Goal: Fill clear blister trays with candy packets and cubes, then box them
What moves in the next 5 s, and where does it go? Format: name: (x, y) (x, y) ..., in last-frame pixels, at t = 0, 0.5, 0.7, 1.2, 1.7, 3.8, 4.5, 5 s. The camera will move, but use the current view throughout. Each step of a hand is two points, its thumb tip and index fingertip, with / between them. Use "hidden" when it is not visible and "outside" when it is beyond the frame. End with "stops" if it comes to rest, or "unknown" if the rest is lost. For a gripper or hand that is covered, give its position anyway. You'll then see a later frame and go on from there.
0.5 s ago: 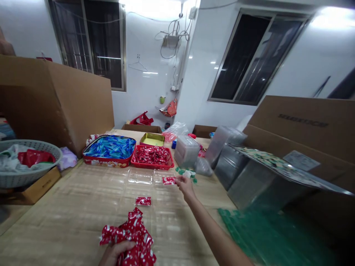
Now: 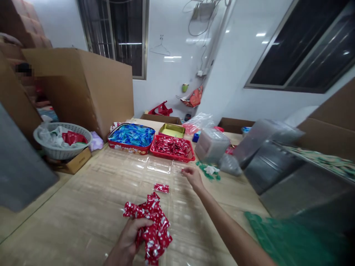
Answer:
bunch of red candy packets: (151, 225) (141, 221) (138, 217) (136, 220) (148, 242) (79, 220) (78, 229) hidden
red candy packet: hidden (154, 213) (157, 189) (162, 168) stops
red candy packet: hidden hidden hidden hidden hidden (109, 154) (97, 159) (97, 159)
red candy packet: hidden hidden hidden hidden hidden hidden (81, 206) (97, 178)
left hand: (153, 222)/(150, 218) (145, 218)/(141, 213) (141, 214)/(139, 212) (138, 220)/(138, 212) (147, 244)/(148, 225) (70, 222)/(82, 211) (70, 234)/(83, 217) unknown
right hand: (182, 173)/(182, 173) (155, 217)/(161, 218) (161, 195)/(164, 194) (166, 167)/(164, 167) (124, 227)/(120, 225) (114, 155)/(114, 155) (83, 199)/(81, 205) (101, 174)/(106, 175)

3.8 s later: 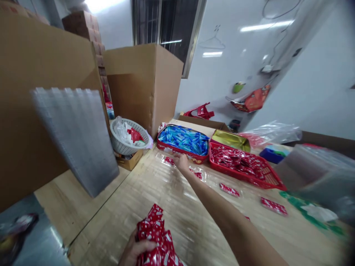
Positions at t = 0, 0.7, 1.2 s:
bunch of red candy packets: (156, 240) (167, 260) hidden
red candy packet: hidden (166, 227) (169, 190)
left hand: (153, 243)/(153, 225) outside/(164, 240) unknown
right hand: (171, 161)/(170, 160) (167, 219)/(164, 225) (176, 187)/(178, 188)

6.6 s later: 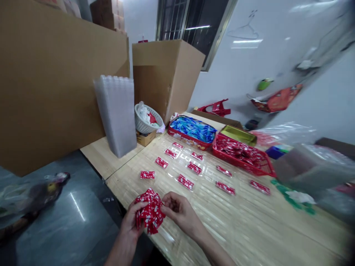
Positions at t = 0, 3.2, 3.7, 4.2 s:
bunch of red candy packets: (149, 211) (109, 227) (122, 225) (137, 223)
red candy packet: hidden (145, 198) (131, 197) (131, 197)
red candy packet: hidden hidden (136, 216) (170, 236)
left hand: (150, 202)/(148, 197) (110, 221)/(109, 216) unknown
right hand: (160, 206)/(163, 205) (150, 197)/(148, 199) (140, 207)/(137, 205) (175, 232)/(177, 235)

